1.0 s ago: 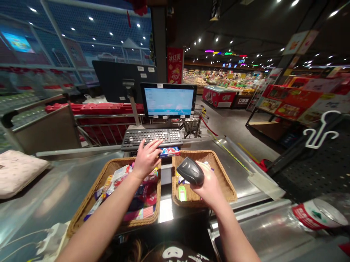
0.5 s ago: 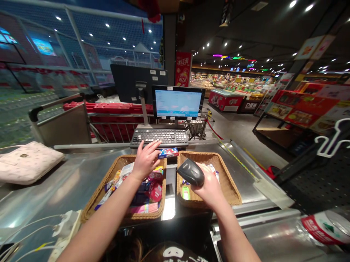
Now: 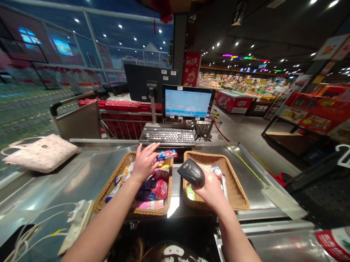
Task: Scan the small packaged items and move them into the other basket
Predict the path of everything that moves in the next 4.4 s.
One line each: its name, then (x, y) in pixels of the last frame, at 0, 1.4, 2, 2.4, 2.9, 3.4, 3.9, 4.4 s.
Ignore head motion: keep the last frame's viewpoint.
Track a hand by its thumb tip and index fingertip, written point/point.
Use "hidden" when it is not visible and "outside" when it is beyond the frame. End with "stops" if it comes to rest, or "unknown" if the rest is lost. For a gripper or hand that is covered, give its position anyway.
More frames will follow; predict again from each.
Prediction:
black handheld barcode scanner: (191, 173) (173, 173) (177, 171) (203, 166) (239, 167) (248, 171) stops
blue and red candy pack: (167, 155) (140, 186) (128, 200) stops
left hand: (159, 160)/(160, 158) (131, 193)/(133, 191) (119, 194)/(127, 188) (152, 177)/(155, 175) (205, 173)/(206, 168) (225, 180)/(228, 181) (226, 174)/(223, 171) unknown
right hand: (197, 184)/(190, 170) (179, 183)/(172, 171) (182, 180)/(177, 170) (204, 176)/(203, 168) (236, 175)/(237, 171) (246, 178)/(245, 173) (248, 181)/(246, 173) (246, 181)/(245, 173)

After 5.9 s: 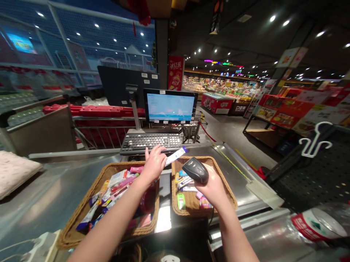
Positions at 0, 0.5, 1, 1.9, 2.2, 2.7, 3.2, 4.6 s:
black handheld barcode scanner: (195, 171) (187, 174) (174, 176) (159, 179) (185, 171) (226, 173) (234, 173) (221, 167)
long white packet with purple end: (176, 155) (165, 156) (147, 161) (123, 184) hidden hidden hidden hidden
flat pale pink candy box: (202, 191) (202, 191) (202, 191) (202, 191) (202, 191) (202, 191) hidden (193, 170)
left hand: (166, 158)/(166, 163) (154, 160)/(155, 165) (136, 166)/(138, 171) (117, 184)/(118, 182) (138, 173)/(138, 170) (195, 180)/(194, 175) (204, 181)/(203, 180) (189, 172)/(189, 169)
right hand: (199, 181)/(195, 169) (191, 184)/(186, 172) (179, 186)/(174, 174) (164, 189)/(159, 179) (185, 182)/(185, 174) (223, 183)/(223, 176) (232, 180)/(231, 174) (220, 176)/(219, 169)

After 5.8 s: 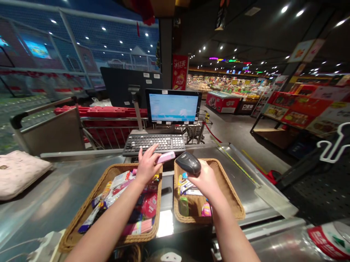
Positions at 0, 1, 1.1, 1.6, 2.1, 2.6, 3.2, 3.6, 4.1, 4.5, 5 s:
black handheld barcode scanner: (188, 164) (181, 166) (181, 167) (172, 171) (157, 177) (147, 182) (175, 179) (219, 176) (229, 175) (227, 173) (227, 170)
flat pale pink candy box: (166, 157) (159, 154) (158, 154) (146, 162) (126, 176) (119, 186) (118, 181) (117, 178) stops
left hand: (161, 162)/(162, 158) (153, 159)/(154, 155) (152, 160)/(153, 156) (139, 168)/(140, 164) (120, 183)/(119, 179) (116, 190)/(112, 187) (126, 185)/(126, 177) (178, 186)/(180, 178) (209, 216)/(214, 202) unknown
right hand: (192, 175)/(189, 167) (186, 178)/(183, 172) (185, 179)/(182, 173) (176, 182)/(174, 177) (161, 190)/(159, 187) (151, 195)/(149, 192) (174, 191)/(177, 187) (215, 188)/(216, 183) (227, 186)/(228, 180) (227, 184)/(226, 177) (226, 179)/(225, 174)

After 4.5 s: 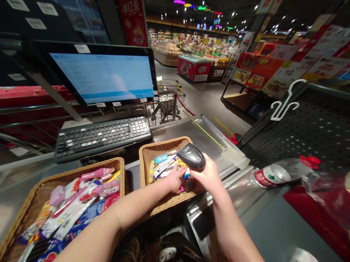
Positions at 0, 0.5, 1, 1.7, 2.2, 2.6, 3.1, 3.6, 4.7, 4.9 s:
black handheld barcode scanner: (191, 157) (192, 153) (194, 152) (195, 151) (184, 155) (149, 171) (122, 185) (113, 196) (86, 222) (84, 224)
pink and white candy egg: hidden hidden hidden (177, 160) (156, 154) (107, 166) (62, 179) (41, 194) (22, 224) (31, 231)
right hand: (192, 169)/(191, 162) (191, 164)/(190, 158) (194, 162)/(192, 156) (195, 161)/(194, 156) (184, 167)/(183, 159) (156, 184)/(148, 165) (132, 197)/(118, 181) (124, 208)/(109, 197) (100, 233)/(82, 226) (97, 236)/(79, 226)

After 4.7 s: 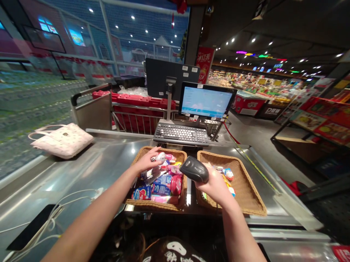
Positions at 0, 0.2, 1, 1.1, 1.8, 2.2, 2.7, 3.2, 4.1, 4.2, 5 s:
black handheld barcode scanner: (194, 170) (192, 171) (221, 168) (227, 168) (264, 169) (266, 169) (264, 168) (263, 167) (245, 160) (241, 159) (222, 157)
pink and white candy egg: (160, 158) (156, 165) hidden hidden hidden (163, 175) stops
small pink-purple candy container: (227, 202) (227, 202) (227, 202) (227, 202) (227, 202) (227, 202) (227, 202) (224, 185) (217, 152) (214, 151) (197, 139)
left hand: (162, 163)/(162, 158) (158, 171)/(159, 163) (184, 167)/(183, 163) (190, 168)/(188, 164) (225, 202)/(233, 193) (229, 199)/(231, 201) (224, 198)/(228, 198) unknown
right hand: (199, 181)/(192, 171) (197, 182)/(190, 170) (223, 178)/(222, 174) (227, 178)/(228, 174) (262, 178)/(261, 174) (264, 177)/(263, 173) (262, 175)/(262, 172) (262, 175)/(261, 171) (245, 169)/(245, 165) (243, 168)/(241, 164) (225, 167)/(222, 159)

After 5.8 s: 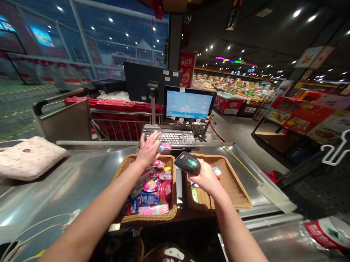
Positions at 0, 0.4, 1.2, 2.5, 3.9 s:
black handheld barcode scanner: (188, 163) (181, 166) (195, 166) (251, 164) (254, 164)
small pink-purple candy container: (164, 147) (156, 153) (165, 176) hidden hidden
left hand: (158, 151)/(161, 147) (151, 157)/(154, 153) (167, 164)/(166, 165) (226, 197)/(226, 186) unknown
right hand: (191, 173)/(190, 170) (184, 176)/(184, 174) (197, 177)/(198, 175) (250, 172)/(249, 169) (251, 172)/(250, 167)

